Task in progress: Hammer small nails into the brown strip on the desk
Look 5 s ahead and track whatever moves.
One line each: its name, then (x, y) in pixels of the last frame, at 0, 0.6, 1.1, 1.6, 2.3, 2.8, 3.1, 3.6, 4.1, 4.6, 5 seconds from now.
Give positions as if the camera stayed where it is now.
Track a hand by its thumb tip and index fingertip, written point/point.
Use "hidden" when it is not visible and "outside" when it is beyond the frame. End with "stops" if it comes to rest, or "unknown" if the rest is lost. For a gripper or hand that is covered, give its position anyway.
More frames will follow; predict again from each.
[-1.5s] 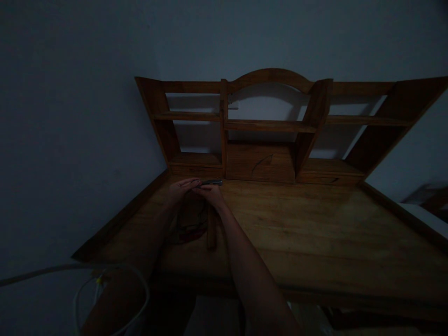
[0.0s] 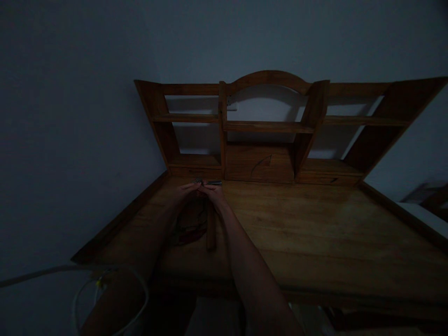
bunch of small silver nails: (199, 183) (197, 184) (197, 185) (189, 182) (191, 185) (192, 185) (192, 184) (193, 184) (194, 185) (199, 183) (221, 186)
left hand: (202, 185)/(205, 184) (201, 185)/(206, 186) (200, 186)/(199, 189) (192, 182)/(193, 182) (195, 185)/(196, 184) (197, 186)/(196, 186) (197, 186)/(197, 186) (195, 186)/(194, 185) (198, 187)/(198, 185) (204, 189)/(201, 188) (221, 191)/(222, 187)
right hand: (199, 186)/(198, 190) (197, 190)/(197, 196) (194, 192)/(196, 197) (217, 178)/(210, 184) (221, 178)/(211, 183) (220, 178)/(210, 183) (220, 178)/(210, 183) (212, 178)/(207, 182) (197, 185)/(195, 181) (243, 188)/(239, 188) (244, 191)/(240, 192)

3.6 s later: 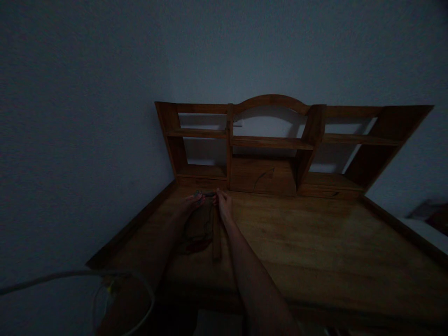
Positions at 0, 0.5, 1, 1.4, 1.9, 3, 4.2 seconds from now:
bunch of small silver nails: (200, 194) (198, 196) (203, 194) (226, 197) hidden (229, 200) (229, 200)
left hand: (202, 196)/(202, 195) (205, 197)/(205, 195) (211, 199)/(208, 198) (227, 202)/(227, 198) (229, 197)/(234, 196) (227, 201)/(229, 197) (225, 202)/(227, 203)
right hand: (219, 189)/(214, 193) (205, 196)/(204, 192) (248, 200)/(244, 199) (249, 203)/(245, 203) stops

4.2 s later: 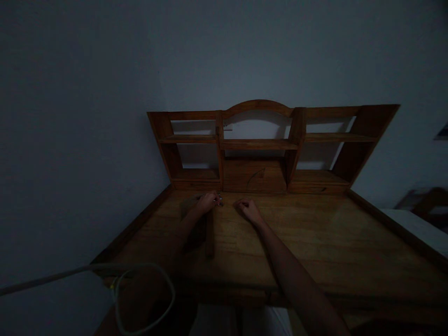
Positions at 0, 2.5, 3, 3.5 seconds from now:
wooden-handled hammer: (210, 227) (210, 227) (208, 219) (215, 208)
ragged brown strip with red end: (197, 232) (197, 232) (194, 226) (192, 222)
right hand: (239, 204)/(235, 205) (227, 249)/(221, 239) (202, 226)/(204, 220) (207, 203)/(208, 202)

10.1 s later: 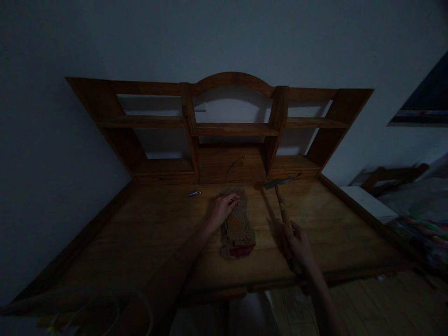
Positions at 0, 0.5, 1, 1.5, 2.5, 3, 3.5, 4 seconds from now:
wooden-handled hammer: (284, 215) (286, 215) (268, 207) (262, 216) stops
right hand: (282, 223)/(282, 230) (283, 225)/(282, 231) (276, 229)/(278, 231) (271, 233)/(272, 236) (273, 236)/(274, 238) stops

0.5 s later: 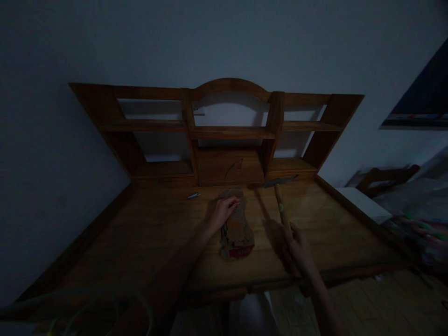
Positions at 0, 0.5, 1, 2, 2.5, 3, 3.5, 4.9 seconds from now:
wooden-handled hammer: (283, 216) (266, 208) (261, 217) (262, 218) (261, 218) (259, 218) (260, 219) (254, 217)
right hand: (281, 225)/(280, 231) (274, 229)/(276, 231) (269, 234)/(271, 236) (271, 236)/(272, 238) (271, 237)/(271, 238) (270, 238)/(269, 238) (270, 239)/(269, 238) (269, 239)/(262, 229)

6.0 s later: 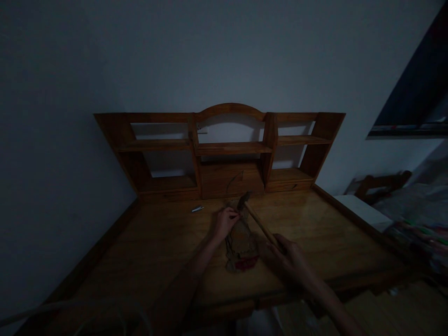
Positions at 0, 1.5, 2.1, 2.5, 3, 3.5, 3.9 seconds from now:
wooden-handled hammer: (261, 225) (260, 225) (259, 226) (260, 228) (277, 223) (293, 228) (289, 230)
left hand: (240, 217)/(242, 216) (239, 217)/(242, 218) (240, 216)/(242, 217) (240, 216)/(243, 220) (240, 217)/(241, 215) (201, 209)/(202, 207) (202, 209)/(204, 209)
right hand: (271, 245)/(267, 242) (271, 244)/(267, 242) (270, 245)/(266, 242) (271, 247)/(266, 244) (284, 241)/(280, 241) (298, 245)/(296, 249) (296, 246)/(293, 252)

